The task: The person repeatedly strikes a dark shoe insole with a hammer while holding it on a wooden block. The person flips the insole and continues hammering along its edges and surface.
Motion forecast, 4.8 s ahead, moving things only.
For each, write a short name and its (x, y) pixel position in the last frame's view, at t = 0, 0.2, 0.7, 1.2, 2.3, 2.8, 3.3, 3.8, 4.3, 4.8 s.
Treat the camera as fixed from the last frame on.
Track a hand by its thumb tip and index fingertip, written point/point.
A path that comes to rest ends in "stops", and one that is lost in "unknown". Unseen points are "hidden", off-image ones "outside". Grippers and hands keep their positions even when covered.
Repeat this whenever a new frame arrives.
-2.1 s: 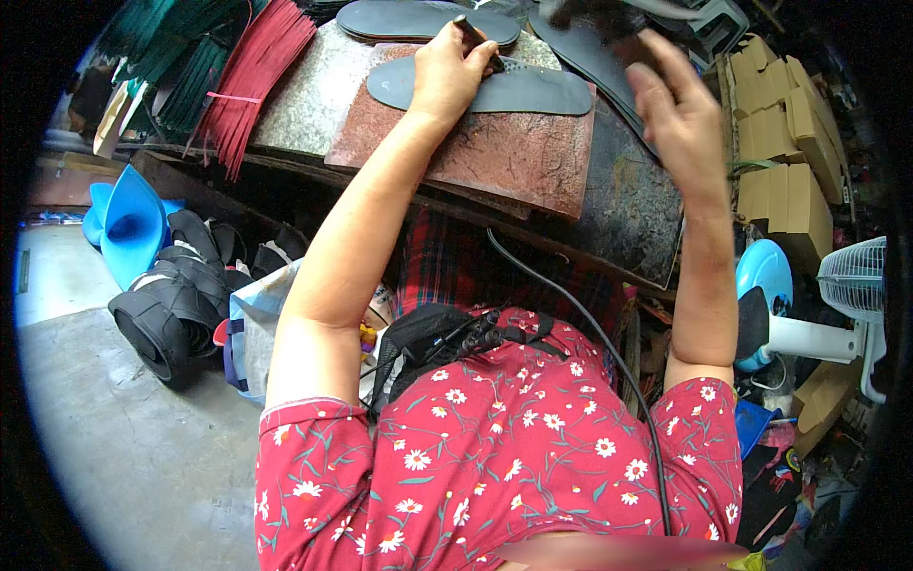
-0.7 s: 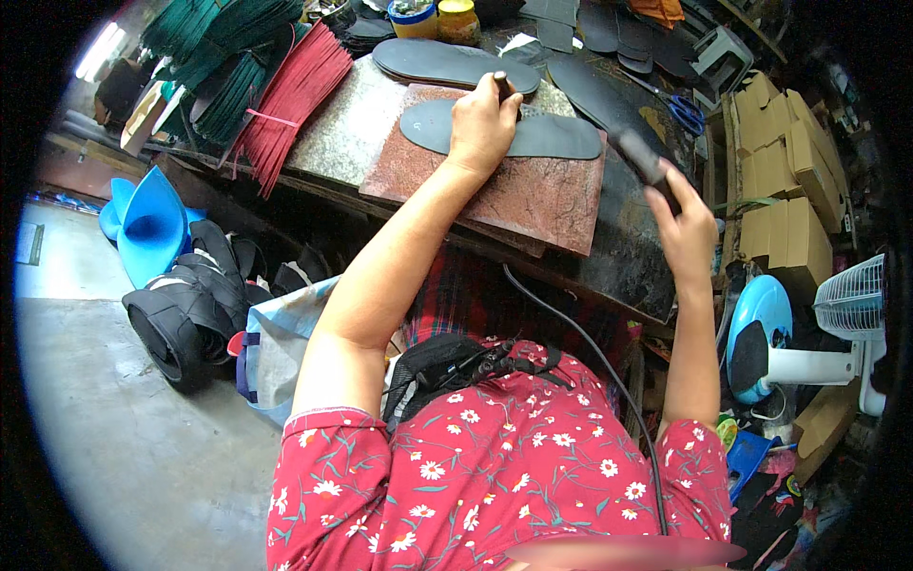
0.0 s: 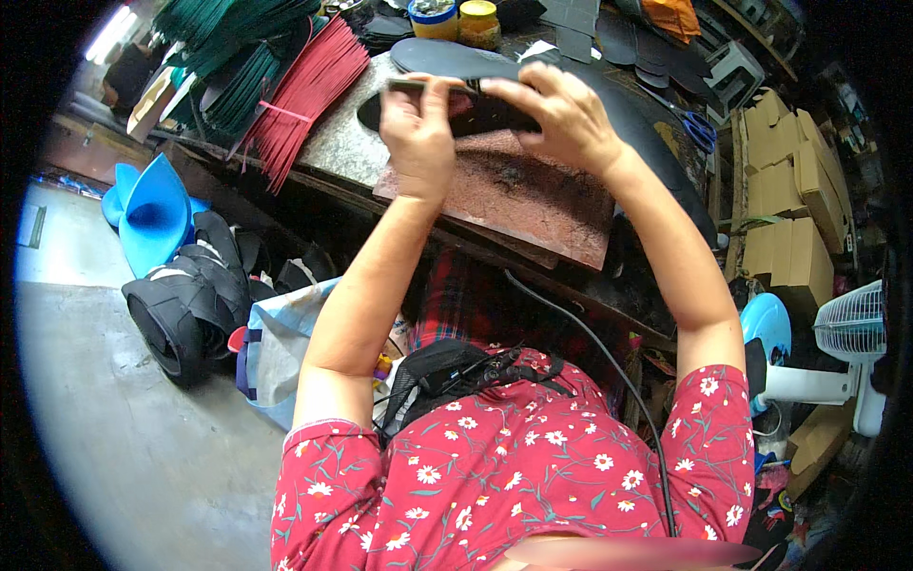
claw hammer: (657, 219) (656, 229) (652, 252) (652, 252) hidden hidden (650, 249) (649, 159) (621, 120) (681, 95)
metal hole punch: (425, 86) (422, 89) (443, 96) (445, 100) (422, 98) (443, 102) (474, 86) (498, 91) (509, 87) (523, 88)
dark shoe insole: (464, 111) (461, 66) (474, 67) stops
dark shoe insole: (631, 117) (631, 117) (629, 127) (639, 125) (519, 128) (520, 138) (534, 144) (525, 142) stops
left hand: (438, 78)/(437, 78) (428, 79)/(431, 81) (451, 90)/(450, 91) (453, 92)/(452, 94) (427, 90)/(427, 88) (452, 96)/(451, 96) (487, 88)/(482, 84) (511, 88)/(504, 90) (523, 89)/(511, 83) (535, 97)/(526, 84)
right hand: (525, 128)/(491, 85) (488, 89)/(481, 56) (643, 166)/(655, 138) (658, 166)/(667, 150) (572, 169)/(566, 133) (582, 180)/(572, 145) (646, 261)/(662, 234) (658, 172)/(657, 151) (621, 129)/(625, 114) (671, 110)/(663, 69)

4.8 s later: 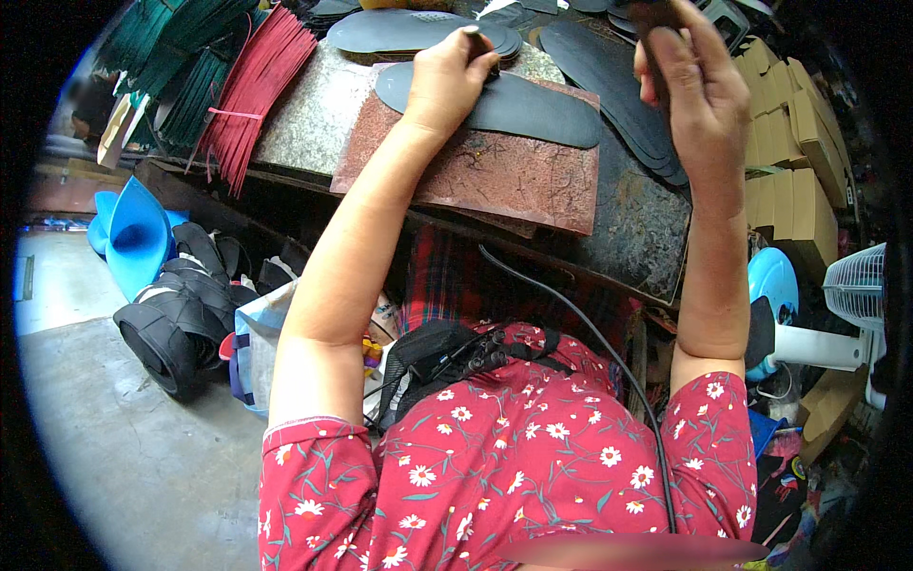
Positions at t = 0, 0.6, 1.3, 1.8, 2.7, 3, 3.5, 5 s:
claw hammer: (659, 36) (605, 86) (624, 64) (614, 102) (683, 67) (614, 96) (624, 79) (703, 51)
metal hole punch: (481, 46) (478, 50) (493, 52) (499, 56) (549, 68) (500, 52) (455, 53) (499, 53)
left hand: (494, 54)/(483, 41) (490, 52)/(481, 49) (508, 55)/(495, 50) (507, 50)/(502, 53) (551, 74)/(538, 59) (514, 46)/(506, 44) (473, 49)/(465, 50) (515, 59)/(504, 51)
right hand: (646, 47)/(632, 3) (606, 95)/(612, 76) (637, 84)/(637, 56) (616, 112)/(622, 95) (689, 84)/(685, 45) (616, 105)/(623, 90) (623, 86)/(626, 70) (682, 67)/(674, 30)

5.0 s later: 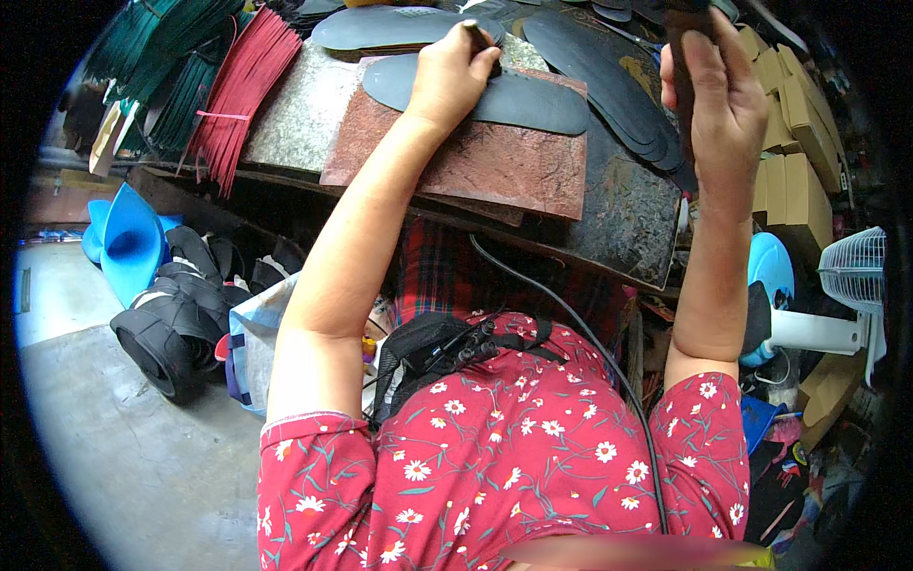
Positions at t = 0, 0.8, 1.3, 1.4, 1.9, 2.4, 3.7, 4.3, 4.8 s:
claw hammer: (688, 36) (612, 68) (712, 43) (608, 63) (595, 83) (589, 49) (607, 70) (610, 63) (600, 88)
metal hole punch: (482, 44) (512, 50) (515, 51) (530, 56) (450, 48) (489, 40) (495, 42) (530, 56) (454, 48)
left hand: (498, 50)/(487, 43) (511, 51)/(498, 44) (529, 61)/(514, 48) (536, 65)/(524, 52) (460, 40)/(455, 40) (486, 49)/(473, 41) (505, 48)/(493, 41) (530, 64)/(515, 50) (466, 44)/(458, 44)
right hand: (663, 49)/(654, 13) (611, 84)/(620, 63) (663, 63)/(665, 24) (620, 73)/(624, 46) (597, 93)/(605, 80) (591, 62)/(595, 40) (605, 88)/(609, 70) (614, 71)/(617, 47) (603, 92)/(609, 81)

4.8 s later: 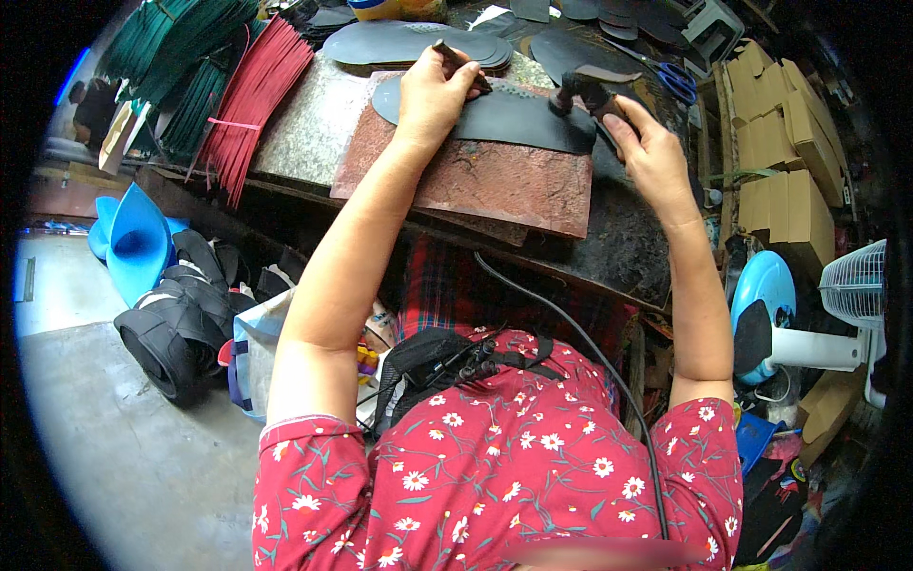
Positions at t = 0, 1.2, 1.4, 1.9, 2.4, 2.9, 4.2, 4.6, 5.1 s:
claw hammer: (605, 108) (608, 95) (640, 73) (598, 104) (695, 63) (616, 97) (597, 75) (650, 220) (650, 224)
metal hole punch: (462, 66) (473, 64) (484, 64) (476, 61) (469, 64) (473, 62) (518, 69) (462, 54) (426, 82)
dark shoe insole: (486, 116) (486, 111) (487, 112) (486, 116) (484, 114) (486, 115) (486, 109) (485, 112) (469, 110)
left hand: (474, 62)/(467, 61) (490, 60)/(483, 58) (498, 64)/(489, 63) (486, 54)/(481, 50) (485, 65)/(475, 62) (484, 59)/(478, 61) (518, 76)/(502, 63) (474, 47)/(469, 47) (454, 74)/(440, 67)
right hand: (608, 113)/(614, 101) (610, 104)/(616, 88) (649, 97)/(645, 68) (600, 112)/(607, 95) (692, 55)/(678, 18) (619, 104)/(624, 93) (610, 93)/(611, 73) (641, 223)/(648, 199) (528, 115)/(492, 77)

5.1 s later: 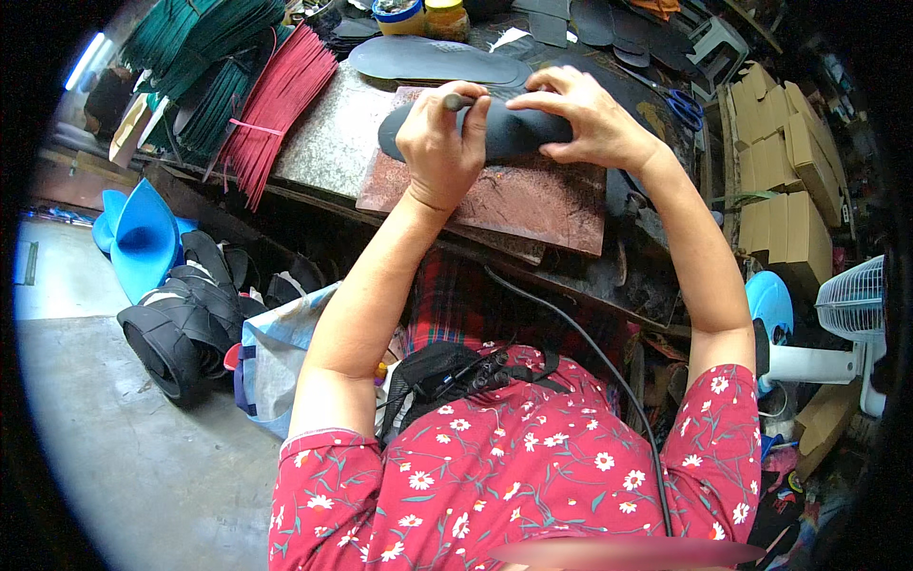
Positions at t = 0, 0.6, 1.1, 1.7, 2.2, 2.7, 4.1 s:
claw hammer: (656, 246) (655, 250) (655, 250) hidden hidden hidden (632, 102)
metal hole punch: (456, 103) (457, 89) (429, 96) (391, 87) (424, 84) (475, 90) (527, 91)
dark shoe insole: (492, 131) (442, 59) stops
dark shoe insole: (628, 134) (628, 134) (628, 134) (492, 137) (502, 134) (511, 141) (511, 144)
left hand: (484, 97)/(471, 90) (483, 93)/(471, 89) (441, 86)/(436, 89) (401, 79)/(397, 82) (433, 77)/(429, 79) (488, 86)/(482, 87) (528, 101)/(516, 90)
right hand: (547, 139)/(516, 101) (562, 96)/(565, 75) (680, 118)/(680, 105) (569, 163)/(548, 133) (555, 178)/(544, 149) (614, 211)/(620, 167) (611, 118)/(618, 81)

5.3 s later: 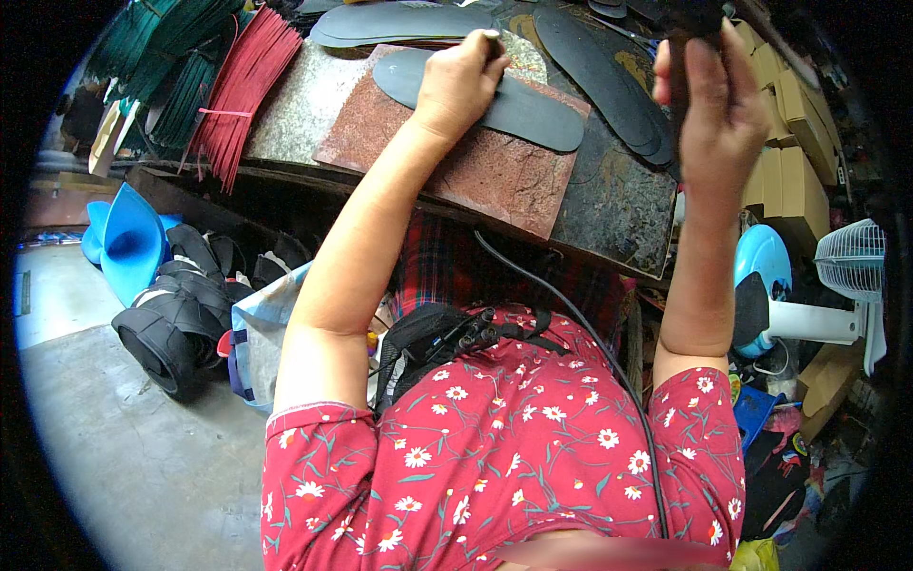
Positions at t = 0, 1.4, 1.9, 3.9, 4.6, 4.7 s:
claw hammer: (692, 36) (705, 69) (602, 102) (571, 63) (578, 68) (574, 78)
metal hole punch: (494, 49) (522, 59) (443, 35) (449, 44) (457, 45) (446, 44)
left hand: (508, 57)/(494, 47) (534, 70)/(518, 55) (458, 32)/(452, 30) (470, 42)/(454, 39) stops
right hand: (646, 44)/(644, 14) (659, 80)/(656, 49) (599, 110)/(608, 97) (558, 72)/(564, 56) (573, 73)/(579, 60) (572, 82)/(580, 69)

